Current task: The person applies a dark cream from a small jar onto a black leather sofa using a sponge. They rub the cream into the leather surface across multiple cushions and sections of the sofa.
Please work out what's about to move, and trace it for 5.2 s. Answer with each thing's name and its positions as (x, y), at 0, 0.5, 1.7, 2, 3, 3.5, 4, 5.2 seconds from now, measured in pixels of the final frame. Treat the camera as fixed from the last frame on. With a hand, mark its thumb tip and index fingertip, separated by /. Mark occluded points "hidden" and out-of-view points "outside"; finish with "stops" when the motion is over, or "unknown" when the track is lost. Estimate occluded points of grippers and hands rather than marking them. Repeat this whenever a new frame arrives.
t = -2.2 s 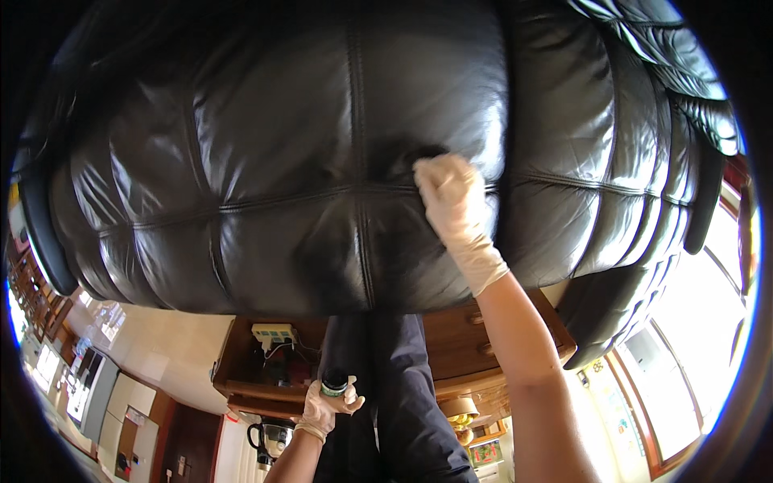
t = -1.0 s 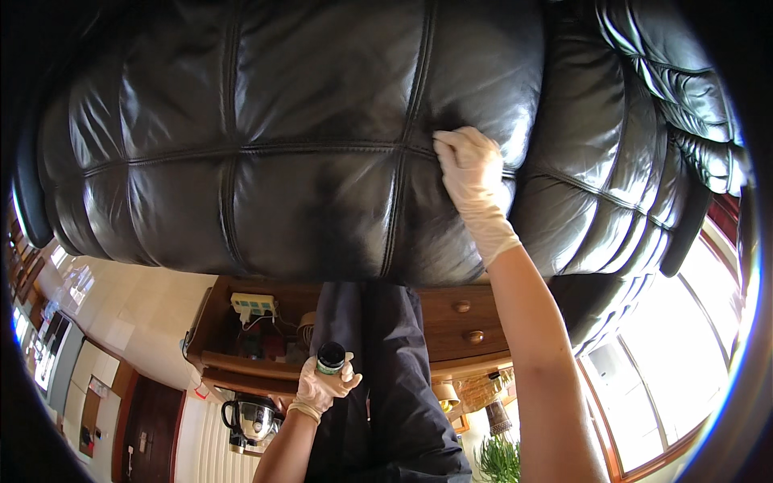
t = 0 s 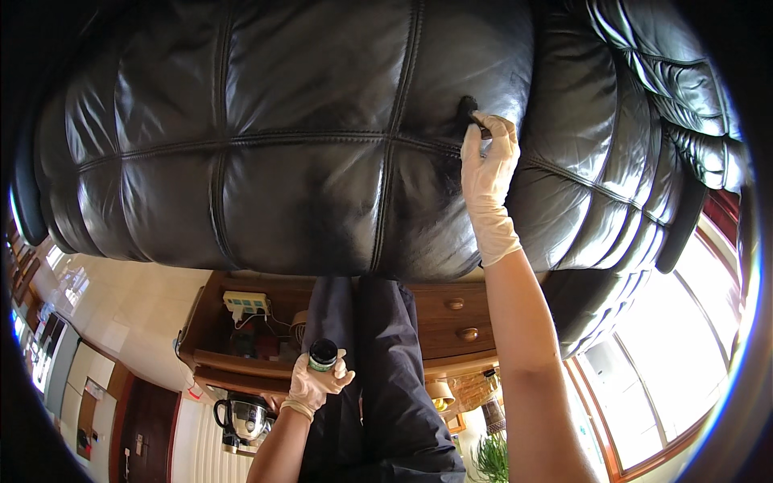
small jar of dark cream: (322, 355) (324, 356) outside hidden hidden hidden hidden hidden
black applicator sponge: (469, 115) (448, 115) (545, 340) (484, 415) (420, 394) (311, 430) (285, 445) (271, 425)
left hand: (301, 350)/(342, 352) (303, 352)/(342, 351) outside unknown
right hand: (475, 126)/(478, 114) (443, 126)/(444, 121) (548, 341)/(549, 327) (490, 417)/(495, 407) (424, 396)/(433, 385) (310, 433)/(321, 426) (288, 450)/(296, 444) (278, 432)/(276, 423)

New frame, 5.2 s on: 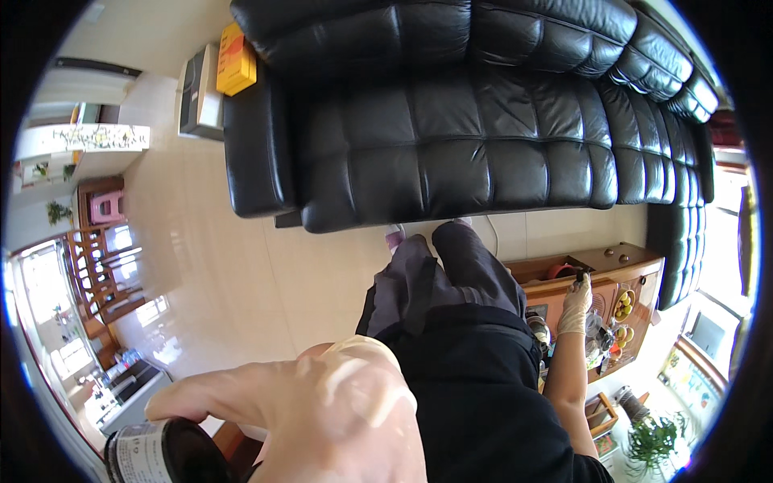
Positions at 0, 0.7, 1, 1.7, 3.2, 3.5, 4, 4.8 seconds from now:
small jar of dark cream: (163, 456) (143, 381) (180, 355) (254, 466) (182, 410) (183, 401) stops
black applicator sponge: (580, 278) (544, 291) (528, 320) (508, 351) (484, 363) (482, 367) (487, 361) (496, 347)
right hand: (588, 272)/(583, 273) (549, 289)/(547, 287) (534, 320)/(536, 315) (512, 351)/(516, 347) (489, 365)/(493, 363) (485, 370)/(490, 367) (491, 364)/(497, 360) (504, 354)/(502, 352)

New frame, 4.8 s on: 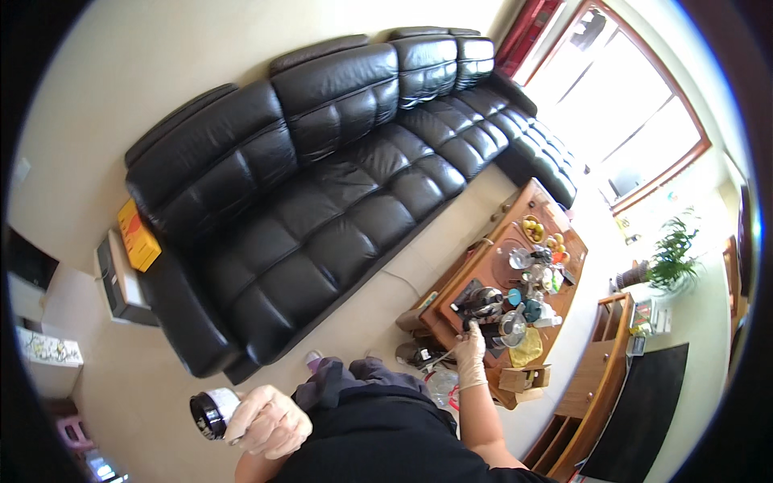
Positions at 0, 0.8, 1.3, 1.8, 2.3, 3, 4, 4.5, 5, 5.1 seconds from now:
small jar of dark cream: (215, 414) (234, 416) (241, 412) (229, 400) (241, 379) (327, 382) (333, 340) (324, 334) (294, 324) (288, 320)
black applicator sponge: (467, 324) (475, 322) (465, 315) (458, 325) (441, 348) (416, 358) (396, 302) (381, 304) stops
left hand: (221, 414)/(226, 433) (234, 434)/(238, 438) (240, 422)/(250, 436) (227, 409)/(233, 422) (239, 387)/(242, 395) (330, 385)/(329, 391) (335, 341)/(333, 345) (327, 334)/(324, 339) (297, 325)/(297, 328) (289, 320)/(291, 324)
right hand: (478, 322)/(476, 323) (480, 316)/(476, 316) (471, 308)/(467, 311) (458, 326)/(455, 322) (443, 344)/(441, 344) (418, 358)/(417, 355) (398, 302)/(400, 299) (384, 304)/(386, 301) stops

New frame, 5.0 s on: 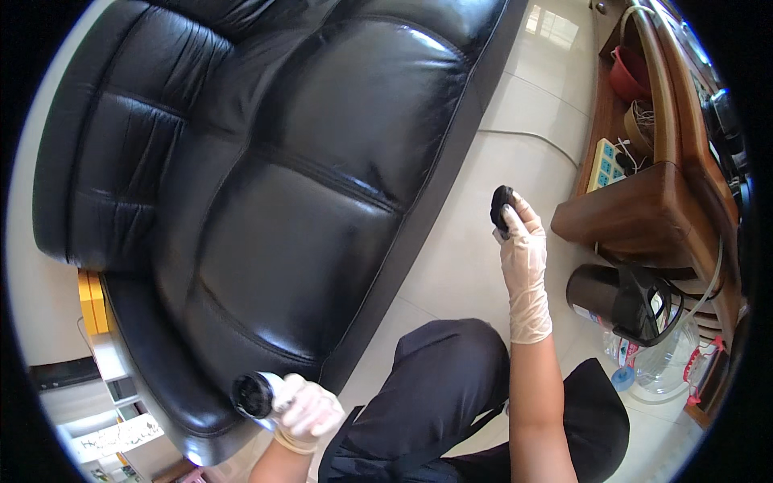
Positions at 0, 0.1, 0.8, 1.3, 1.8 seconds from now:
small jar of dark cream: (257, 396) (233, 392) (184, 327) (190, 325) (192, 325)
black applicator sponge: (501, 209) (493, 210) (411, 252) (370, 237) (352, 211)
left hand: (267, 394)/(270, 404) (239, 389)/(244, 399) (176, 331)/(191, 320) (183, 327)/(200, 317) (178, 326)/(201, 317)
right hand: (506, 208)/(507, 193) (497, 211)/(498, 195) (412, 254)/(416, 230) (371, 238)/(366, 228) (360, 219)/(356, 213)

